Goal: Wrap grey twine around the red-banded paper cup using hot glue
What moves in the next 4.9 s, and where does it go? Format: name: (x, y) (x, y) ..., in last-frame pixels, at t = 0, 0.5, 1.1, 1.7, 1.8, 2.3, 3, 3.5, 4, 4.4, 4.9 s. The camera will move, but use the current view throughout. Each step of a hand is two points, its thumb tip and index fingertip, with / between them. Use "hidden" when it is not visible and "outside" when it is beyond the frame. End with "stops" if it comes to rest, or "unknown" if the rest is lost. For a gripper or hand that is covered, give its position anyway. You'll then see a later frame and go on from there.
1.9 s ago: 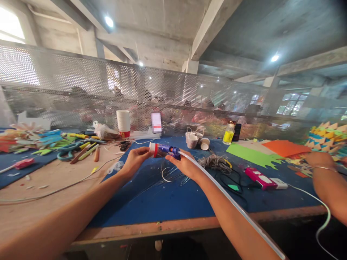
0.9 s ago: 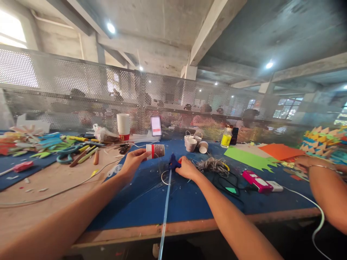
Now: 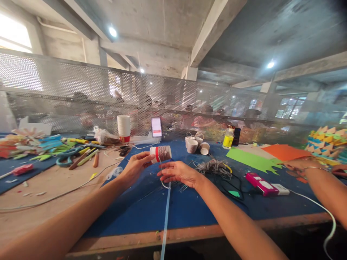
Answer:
red-banded paper cup wrapped in twine: (160, 154) (163, 160) (166, 166) (168, 168) stops
left hand: (155, 156)/(157, 155) (159, 160)/(161, 161) (162, 165)/(162, 169) (162, 168)/(163, 171) stops
right hand: (163, 172)/(159, 168) (169, 159)/(168, 161) (173, 155)/(171, 157) (173, 155)/(172, 157) (173, 155)/(172, 157) (173, 156)/(173, 158) stops

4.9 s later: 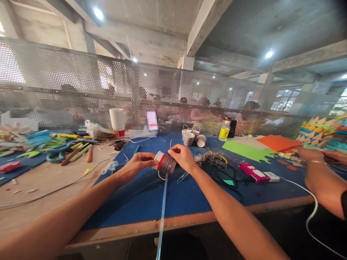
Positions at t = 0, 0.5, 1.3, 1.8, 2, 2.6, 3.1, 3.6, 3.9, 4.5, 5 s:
red-banded paper cup wrapped in twine: (165, 162) (161, 153) (163, 158) (160, 154) (157, 149) (154, 146) (150, 145) (155, 149) (155, 148) (153, 147) (149, 144)
blue hot glue gun: hidden (170, 162) (170, 162) (170, 162) (170, 162) (169, 159) (176, 142) (168, 144) (169, 142) (169, 142) (164, 148)
left hand: (158, 162)/(160, 164) (155, 155)/(156, 156) (158, 160)/(158, 162) (155, 154)/(157, 156) (152, 151)/(153, 153) (149, 149)/(150, 149) (147, 147)/(147, 149) (153, 151)/(154, 151) (153, 151)/(153, 152) (149, 149)/(151, 149) (147, 147)/(147, 148)
right hand: (169, 151)/(170, 153) (171, 145)/(167, 148) (167, 149)/(163, 150) (168, 149)/(164, 152) (174, 144)/(170, 153) (177, 164)/(174, 156) (174, 147)/(175, 144) (164, 151)/(160, 146) (165, 149)/(161, 145) (166, 150)/(162, 147) (161, 155)/(163, 154)

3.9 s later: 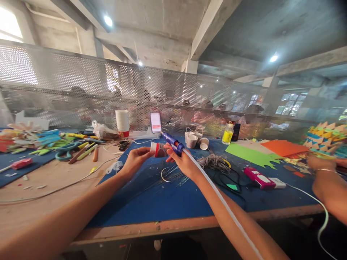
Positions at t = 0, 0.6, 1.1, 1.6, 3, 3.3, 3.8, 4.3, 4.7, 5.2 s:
red-banded paper cup wrapped in twine: (159, 149) (157, 148) (153, 145) stops
blue hot glue gun: (173, 144) (173, 143) (168, 149) (169, 150) (169, 151) (168, 151) stops
left hand: (156, 152)/(157, 153) (153, 150)/(154, 150) (150, 148)/(151, 149) stops
right hand: (169, 151)/(165, 146) (169, 151)/(166, 149) (165, 156)/(167, 155) (165, 156)/(168, 157) (165, 156)/(168, 156) (165, 157)/(168, 156) (165, 157)/(168, 156) (164, 157)/(168, 156) (164, 159)/(168, 158) (164, 159)/(168, 160)

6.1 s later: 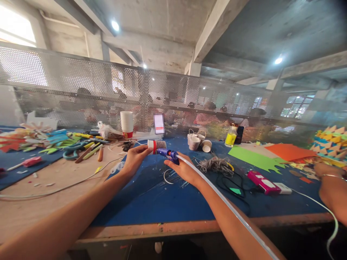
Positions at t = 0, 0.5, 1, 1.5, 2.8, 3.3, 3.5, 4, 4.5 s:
red-banded paper cup wrapped in twine: (157, 147) (157, 147) (158, 148) (158, 148) (158, 148) (161, 149) (163, 149) (166, 156) (169, 163)
blue hot glue gun: (170, 155) (170, 154) (171, 153) (172, 152) (177, 158) (173, 166) hidden hidden hidden
left hand: (154, 149)/(154, 149) (155, 149)/(155, 150) (156, 150)/(157, 150) (157, 151)/(158, 151) (155, 149)/(155, 151) (157, 151)/(159, 149) (158, 152)/(160, 150) (163, 157)/(164, 158) (165, 162)/(165, 164)
right hand: (166, 162)/(170, 161) (166, 161)/(171, 161) (167, 160)/(171, 158) (168, 158)/(171, 156) (180, 164)/(183, 157) (170, 160)/(169, 157) (164, 165)/(163, 160) (170, 158)/(169, 158) (173, 153)/(173, 155)

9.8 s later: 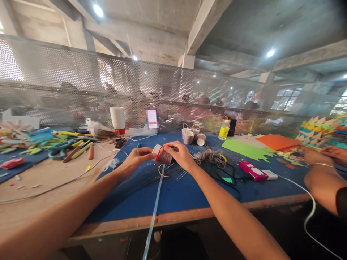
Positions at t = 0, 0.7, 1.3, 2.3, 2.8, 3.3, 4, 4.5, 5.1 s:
red-banded paper cup wrapped in twine: (162, 155) (163, 158) (156, 149) (153, 146) (152, 144) (148, 141) (150, 143) stops
blue hot glue gun: hidden hidden hidden (168, 156) (168, 154) (168, 151) (166, 147) stops
left hand: (157, 155)/(158, 157) (158, 156)/(159, 159) (151, 149)/(152, 148) (147, 147)/(149, 143) (146, 147)/(147, 143) (145, 145)/(144, 141) (148, 147)/(148, 143) stops
right hand: (166, 147)/(164, 147) (168, 146)/(168, 148) (163, 151)/(163, 154) (171, 148)/(171, 151) (174, 157)/(173, 152) unknown

